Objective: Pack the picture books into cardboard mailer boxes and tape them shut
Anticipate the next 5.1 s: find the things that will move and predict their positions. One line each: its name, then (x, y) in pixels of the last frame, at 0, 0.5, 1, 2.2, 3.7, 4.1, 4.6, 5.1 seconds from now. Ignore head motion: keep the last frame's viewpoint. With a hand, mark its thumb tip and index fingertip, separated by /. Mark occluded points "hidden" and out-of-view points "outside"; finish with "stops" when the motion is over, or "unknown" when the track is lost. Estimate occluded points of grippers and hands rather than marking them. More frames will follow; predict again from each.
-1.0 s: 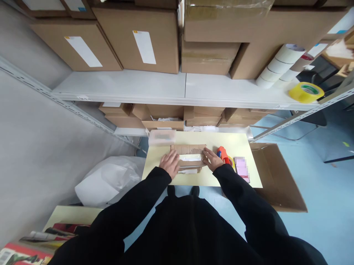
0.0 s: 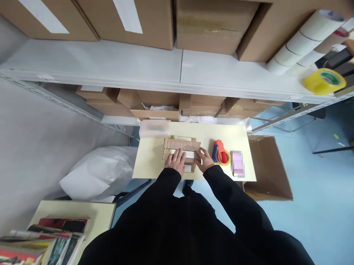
small cardboard box: (182, 152) (184, 153) (180, 155) (172, 166) (172, 166) (172, 166) (180, 162) (181, 163)
orange and blue tape dispenser: (221, 153) (221, 152) hidden (184, 149) (205, 152) stops
left hand: (185, 168)/(185, 153) (179, 162)/(185, 152) (180, 162)/(185, 153) (173, 146)/(171, 147) (167, 152)/(163, 153) (169, 152)/(168, 154) (173, 155)/(170, 152) (178, 162)/(170, 151)
right hand: (196, 161)/(196, 152) (213, 158)/(218, 156) unknown

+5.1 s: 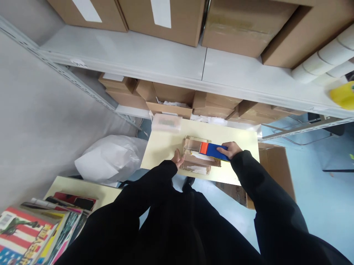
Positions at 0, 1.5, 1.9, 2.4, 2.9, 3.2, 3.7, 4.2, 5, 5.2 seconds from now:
small cardboard box: (199, 157) (200, 146) (203, 145) (211, 143) (209, 144) (208, 145) (203, 146) (201, 148) (195, 149) (193, 149)
orange and blue tape dispenser: (213, 151) (233, 154) (229, 153) (225, 153) (231, 155) (221, 153) (216, 151) (231, 149) (228, 151) (227, 152)
left hand: (187, 158)/(179, 147) (173, 156)/(178, 134) (173, 158)/(178, 134) (193, 160)/(195, 140) (193, 162)/(195, 140) (193, 162)/(195, 140) (193, 162)/(195, 140) (192, 162)/(194, 138) (173, 159)/(171, 147) (172, 159)/(172, 148)
right hand: (217, 148)/(222, 153) (234, 154)/(239, 157) (228, 153)/(233, 156) (224, 154)/(228, 155) (230, 155)/(234, 158) (218, 153)/(225, 154) (213, 150)/(217, 149) (230, 150)/(236, 154) unknown

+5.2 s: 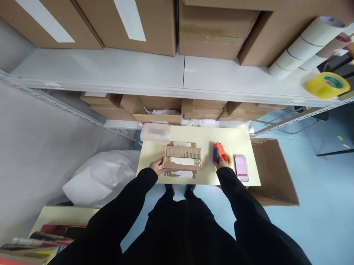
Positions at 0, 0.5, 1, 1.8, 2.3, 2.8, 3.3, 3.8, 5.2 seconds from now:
small cardboard box: (182, 160) (182, 159) (189, 164) (184, 164) (186, 163) (185, 159) (185, 161) (184, 159) (188, 157)
left hand: (166, 170)/(165, 158) (166, 168)/(167, 159) (170, 161)/(168, 157) (168, 176)/(167, 164) (173, 163)/(165, 150) (165, 160)/(162, 148) (164, 165)/(162, 151) (166, 166)/(168, 161) (173, 165)/(172, 147)
right hand: (215, 162)/(220, 159) (199, 170)/(199, 156) (208, 156)/(206, 154) (203, 178)/(201, 167) (205, 152)/(205, 156) (206, 160)/(207, 146) (207, 169)/(204, 158) (205, 166)/(204, 162) (206, 171)/(203, 145)

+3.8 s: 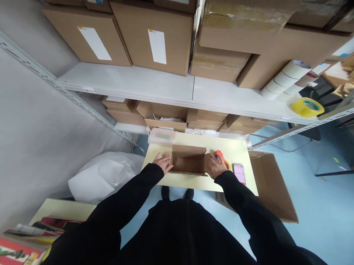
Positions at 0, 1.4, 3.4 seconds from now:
left hand: (171, 166)/(173, 162) (178, 165)/(177, 149) (151, 139)/(151, 139)
right hand: (207, 168)/(206, 165) (207, 174)/(205, 150) (205, 172)/(203, 149)

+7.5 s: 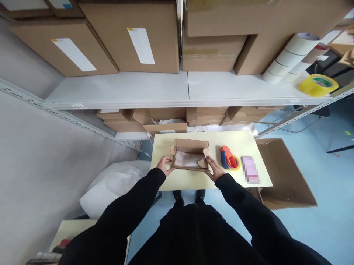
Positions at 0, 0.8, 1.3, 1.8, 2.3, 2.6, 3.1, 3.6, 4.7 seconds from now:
small cardboard box: (190, 155) (191, 158) (193, 163) (193, 163) (196, 161) (197, 159) (192, 162) (190, 166) (186, 166)
orange and blue tape dispenser: (229, 158) (229, 158) (229, 158) (229, 158) (229, 158) (230, 156) (227, 156) (228, 149) (195, 158)
left hand: (173, 169)/(171, 156) (177, 166)/(172, 154) (177, 167)/(177, 158) (181, 176)/(178, 163) (188, 174)/(188, 161) (187, 173)/(190, 161) (185, 177)/(188, 164) (185, 176)/(188, 165) (184, 172)/(188, 162)
right hand: (205, 173)/(205, 159) (207, 164)/(208, 152) (207, 163)/(205, 145) (208, 163)/(204, 155) (206, 164)/(203, 155) (223, 160)/(225, 159) (223, 161)/(227, 161) (236, 152)/(234, 153) (200, 151)/(207, 155)

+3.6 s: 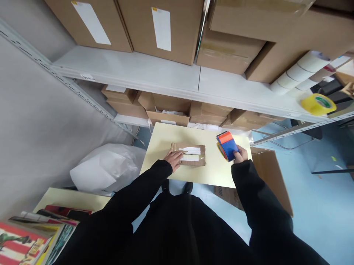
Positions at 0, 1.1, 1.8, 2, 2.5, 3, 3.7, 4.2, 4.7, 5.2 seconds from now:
small cardboard box: (188, 155) (185, 154) (190, 152) (190, 152) (190, 152) (190, 152) (190, 152) (190, 152) (194, 157) (197, 159)
orange and blue tape dispenser: (227, 146) (195, 148) (198, 148) (198, 148) (194, 146) (192, 145) (194, 148) stops
left hand: (179, 166)/(184, 157) (179, 162)/(185, 153) (187, 149)/(185, 142) (187, 148)/(187, 146) (182, 148)/(181, 149) (173, 148)/(170, 148) (172, 155)/(170, 155) (179, 156)/(179, 156) unknown
right hand: (233, 151)/(230, 152) (199, 144)/(205, 150) (200, 144)/(205, 150) (200, 145)/(207, 150) (196, 146)/(201, 151) (194, 147)/(200, 151) (198, 147)/(205, 152) stops

